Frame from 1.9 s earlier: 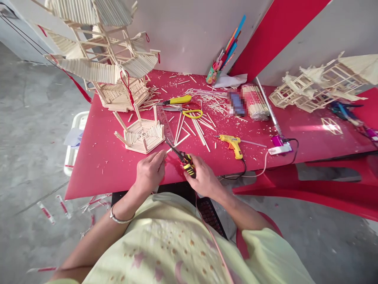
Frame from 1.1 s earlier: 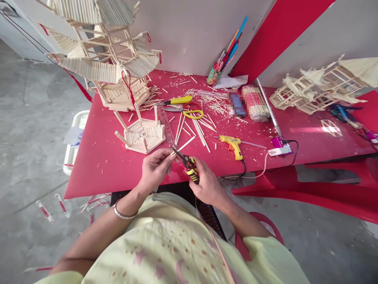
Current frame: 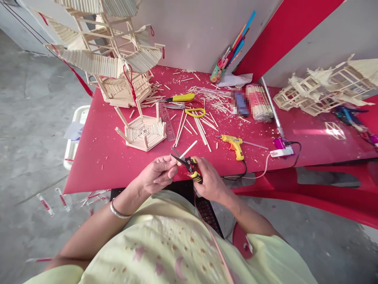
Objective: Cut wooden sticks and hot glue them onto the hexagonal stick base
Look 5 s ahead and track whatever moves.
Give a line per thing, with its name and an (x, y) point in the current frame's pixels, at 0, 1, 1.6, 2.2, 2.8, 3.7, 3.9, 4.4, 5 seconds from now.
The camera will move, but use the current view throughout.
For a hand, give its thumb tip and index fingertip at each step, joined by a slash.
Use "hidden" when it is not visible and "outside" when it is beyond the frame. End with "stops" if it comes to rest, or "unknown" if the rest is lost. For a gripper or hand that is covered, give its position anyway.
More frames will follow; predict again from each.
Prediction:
yellow and black cutting pliers: (191, 166) (191, 170) (188, 168) (189, 170) (196, 171) (202, 148) stops
thin wooden stick: (186, 151) (184, 151) (185, 151) (184, 153) (171, 175) (166, 161) (162, 158) stops
left hand: (177, 162)/(176, 168) (177, 159)/(176, 161) (178, 159)/(176, 161) (177, 162)/(173, 169) (172, 170)/(172, 173) (169, 161)/(170, 162) (168, 161)/(168, 164) (164, 161)/(162, 168) (163, 163)/(163, 162)
right hand: (197, 179)/(190, 157) (198, 188)/(193, 162) (193, 183)/(189, 159) (195, 183)/(188, 160) (198, 197)/(186, 181) (191, 157)/(192, 146) (164, 161)/(161, 158) stops

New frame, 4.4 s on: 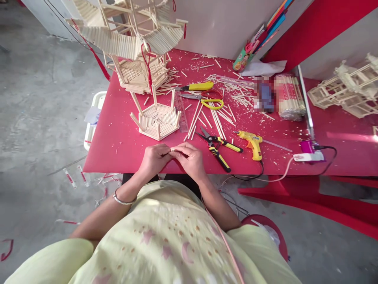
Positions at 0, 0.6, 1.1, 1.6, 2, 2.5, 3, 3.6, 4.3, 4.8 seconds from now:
thin wooden stick: (172, 150) (175, 150) (180, 136) (167, 128) stops
short wooden stick: hidden hidden (158, 143) (146, 135) stops
left hand: (175, 153)/(173, 159) (174, 154)/(174, 154) (162, 146)/(160, 147) (155, 132)/(154, 124) (161, 131)/(160, 128) (162, 130)/(159, 129) stops
right hand: (171, 152)/(170, 150) (173, 151)/(172, 150) (182, 133)/(179, 138) (170, 121)/(168, 126) stops

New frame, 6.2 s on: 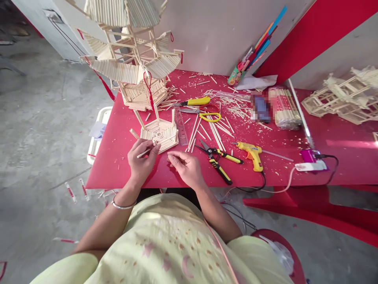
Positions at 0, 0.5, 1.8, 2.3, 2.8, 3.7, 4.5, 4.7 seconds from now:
thin wooden stick: (171, 162) (165, 145) (165, 141) (165, 141) (165, 141) (175, 134) stops
short wooden stick: (144, 154) (144, 153) (147, 163) (148, 161) (153, 165) (159, 150) stops
left hand: (159, 146)/(157, 146) (159, 146)/(156, 146) (141, 166)/(148, 160) (141, 162)/(141, 161) (138, 151)/(138, 136) (154, 152)/(152, 142) (153, 147)/(151, 145) (152, 148)/(152, 145)
right hand: (170, 156)/(167, 155) (165, 137)/(164, 145) (151, 166)/(146, 162) (148, 160)/(148, 158) (152, 162)/(151, 169) (163, 141)/(161, 153) (162, 139)/(159, 149) (162, 140)/(158, 148)

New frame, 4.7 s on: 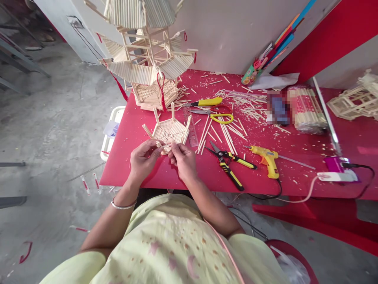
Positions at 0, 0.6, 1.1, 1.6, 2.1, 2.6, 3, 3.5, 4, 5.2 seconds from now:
thin wooden stick: (186, 135) (186, 134) (187, 134) (188, 123) (183, 118) (181, 117) stops
short wooden stick: (169, 150) (169, 150) (179, 151) (175, 160) (171, 156) (171, 152) stops
left hand: (163, 149)/(162, 146) (163, 150)/(161, 145) (166, 154)/(164, 145) (151, 150)/(146, 139) (160, 153)/(162, 145) (164, 154)/(165, 149) stops
right hand: (173, 142)/(169, 150) (173, 142)/(170, 150) (181, 148)/(177, 155) (178, 157)/(176, 172) (174, 151)/(172, 163) (176, 145)/(173, 156) (175, 144)/(174, 158) (175, 144)/(171, 153) stops

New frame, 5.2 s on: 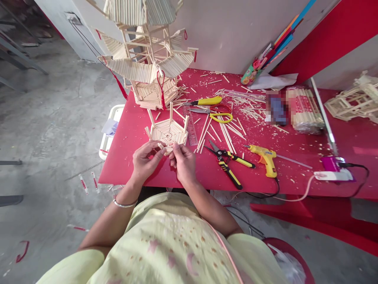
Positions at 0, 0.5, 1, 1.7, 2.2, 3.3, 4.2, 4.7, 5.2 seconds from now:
thin wooden stick: (179, 114) (179, 114) (179, 114) (176, 112) (161, 112) (153, 114) (153, 114) (147, 120) (145, 124)
short wooden stick: (169, 149) (169, 149) (173, 150) (174, 147) (169, 155) (166, 150) (170, 151) (164, 157) (163, 156)
left hand: (165, 151)/(164, 149) (165, 151)/(165, 148) (158, 149)/(158, 145) (167, 150)/(153, 131) (161, 148)/(162, 142) (163, 150)/(161, 149) (162, 152)/(159, 148) (154, 153)/(155, 147) (156, 157)/(158, 152)
right hand: (175, 142)/(171, 151) (175, 142)/(171, 150) (177, 142)/(172, 148) (178, 141)/(172, 149) (170, 149)/(166, 157) (171, 142)/(167, 150) (177, 142)/(173, 153) (166, 153)/(161, 158) (165, 151)/(163, 160)

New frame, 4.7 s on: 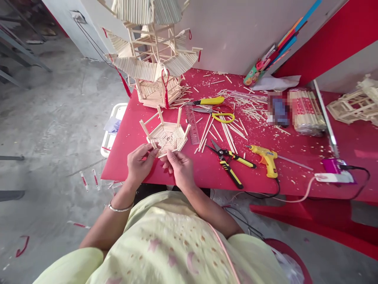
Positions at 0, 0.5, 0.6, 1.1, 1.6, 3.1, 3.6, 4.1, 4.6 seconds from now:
thin wooden stick: (152, 118) (150, 121) (150, 121) (149, 122) (149, 123) (148, 124) (148, 125) (144, 137) (144, 137)
short wooden stick: (167, 155) (166, 154) (167, 153) (166, 152) (166, 152) (168, 153) (181, 160) (194, 163) (184, 158)
left hand: (157, 151)/(158, 145) (159, 154)/(162, 149) (160, 155)/(162, 150) (162, 155)/(162, 151) (161, 154)/(162, 151) (164, 157)/(165, 153) (160, 153)/(156, 147) (195, 167)/(197, 166) (187, 156)/(187, 159)
right hand: (170, 150)/(165, 156) (169, 149)/(166, 158) (169, 148)/(167, 157) (170, 145)/(167, 153) (171, 145)/(167, 154) (173, 146)/(170, 158) (181, 157)/(176, 164) (189, 168)/(187, 174) (223, 165)/(235, 152)

